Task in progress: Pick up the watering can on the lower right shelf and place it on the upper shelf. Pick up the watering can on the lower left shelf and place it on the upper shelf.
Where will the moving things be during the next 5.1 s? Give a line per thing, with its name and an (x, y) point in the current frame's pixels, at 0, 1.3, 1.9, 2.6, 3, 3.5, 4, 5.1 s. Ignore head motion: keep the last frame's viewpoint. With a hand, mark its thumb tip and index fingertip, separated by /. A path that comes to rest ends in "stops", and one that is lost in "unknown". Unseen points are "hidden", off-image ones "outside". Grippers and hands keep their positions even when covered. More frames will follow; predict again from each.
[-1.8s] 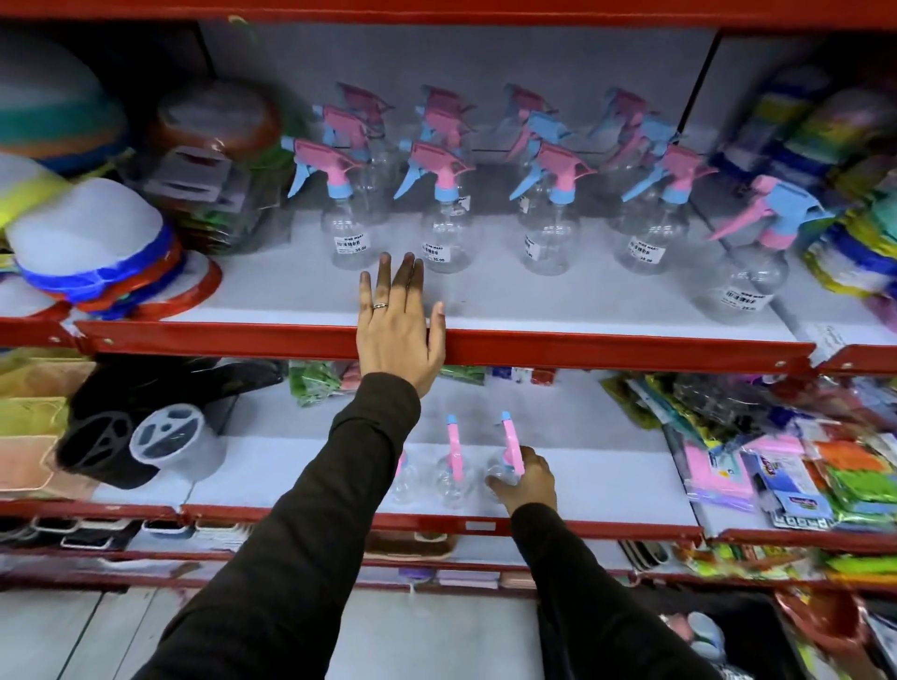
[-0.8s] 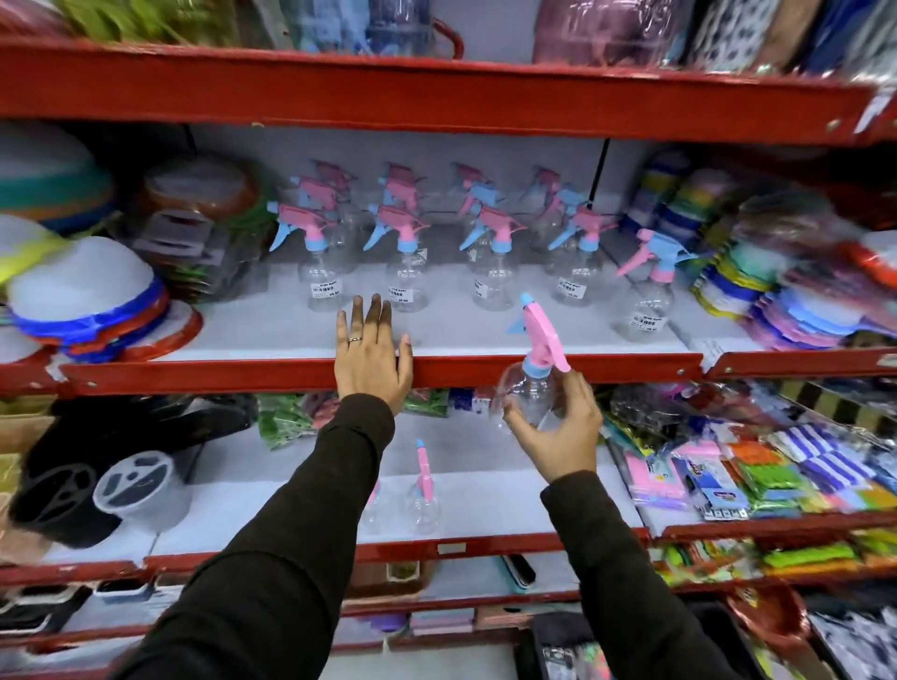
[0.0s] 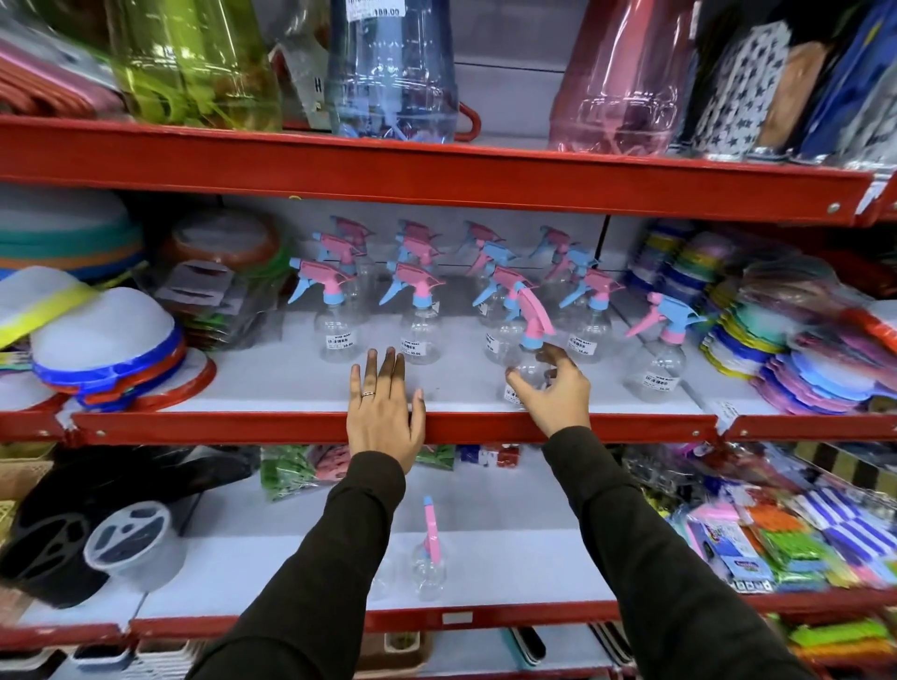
clear spray bottle with pink head and blue trigger: (430, 555) (430, 555) (430, 555) (432, 547) (445, 516) (441, 412) (424, 350) (417, 346)
left hand: (415, 391)/(393, 361) (418, 393)/(394, 362) (343, 392)/(323, 359) stops
right hand: (508, 370)/(535, 350) (506, 372)/(546, 340) (460, 498)/(471, 463) (418, 582)/(441, 548) (422, 552)/(453, 511) (414, 448)/(451, 404) (403, 378)/(437, 353) (400, 372)/(435, 339)

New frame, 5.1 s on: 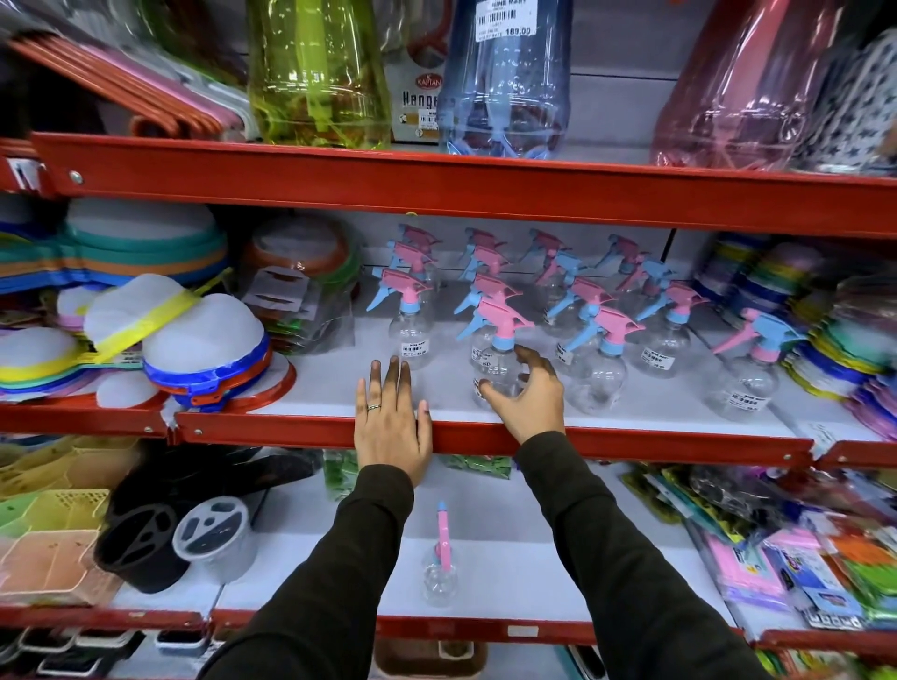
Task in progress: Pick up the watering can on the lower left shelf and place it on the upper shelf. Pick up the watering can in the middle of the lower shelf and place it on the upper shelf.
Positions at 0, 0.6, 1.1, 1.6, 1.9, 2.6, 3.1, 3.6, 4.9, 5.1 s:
clear spray bottle with pink head and blue trigger: (442, 561) (442, 561) (442, 561) (441, 552) (444, 543) (438, 435) (407, 352) stops
left hand: (420, 405)/(399, 370) (422, 406)/(401, 372) (352, 396)/(334, 365) (351, 394)/(336, 362) (352, 394)/(336, 362) (350, 396)/(333, 365) (350, 397)/(333, 366) (351, 397)/(335, 367) (380, 369)/(380, 360) (360, 374)/(364, 356)
right hand: (481, 383)/(514, 351) (497, 388)/(519, 367) (455, 524)/(454, 503) (412, 581)/(432, 556) (414, 572)/(447, 538) (410, 476)/(449, 430) (384, 386)/(419, 353) (374, 387)/(426, 355) (405, 398)/(431, 359) (421, 398)/(442, 361)

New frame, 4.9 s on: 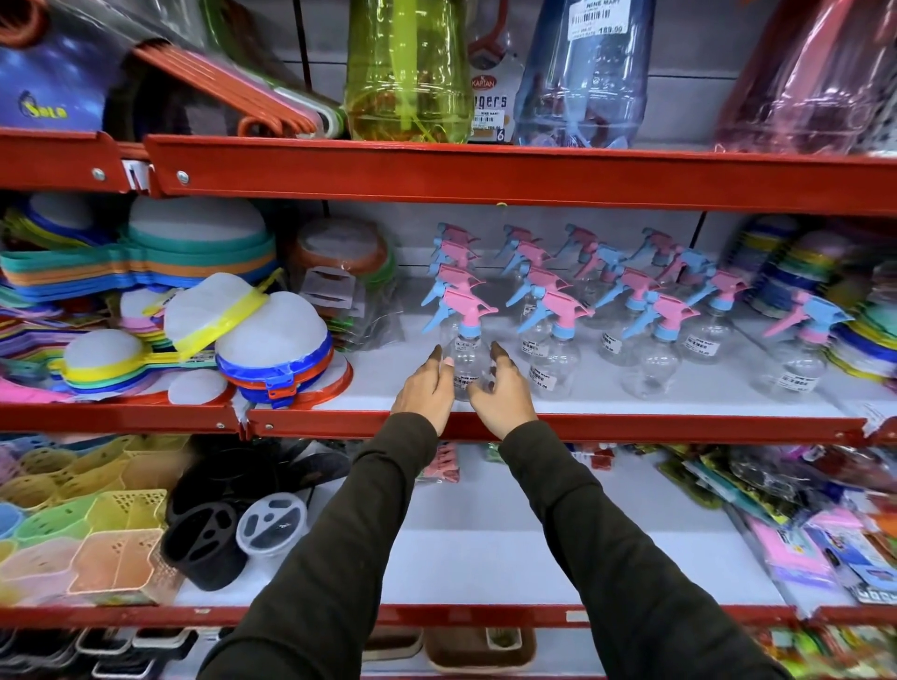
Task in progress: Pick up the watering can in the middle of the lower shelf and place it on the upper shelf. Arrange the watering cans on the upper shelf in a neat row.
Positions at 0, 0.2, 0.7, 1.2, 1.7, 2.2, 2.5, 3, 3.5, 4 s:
left hand: (447, 359)/(440, 352) (431, 364)/(429, 347) (533, 358)/(520, 344) (547, 352)/(542, 356) (542, 363)/(538, 354) (648, 361)/(631, 350) (652, 363)/(627, 359) (646, 361)/(627, 357) (760, 374)/(746, 362) (811, 371)/(767, 355)
right hand: (471, 387)/(490, 349) (489, 386)/(505, 350) (573, 374)/(591, 345) (572, 374)/(580, 346) (600, 377)/(599, 350) (701, 382)/(700, 346) (683, 379)/(676, 349) (698, 378)/(692, 349) (823, 386)/(828, 360) (830, 377)/(825, 358)

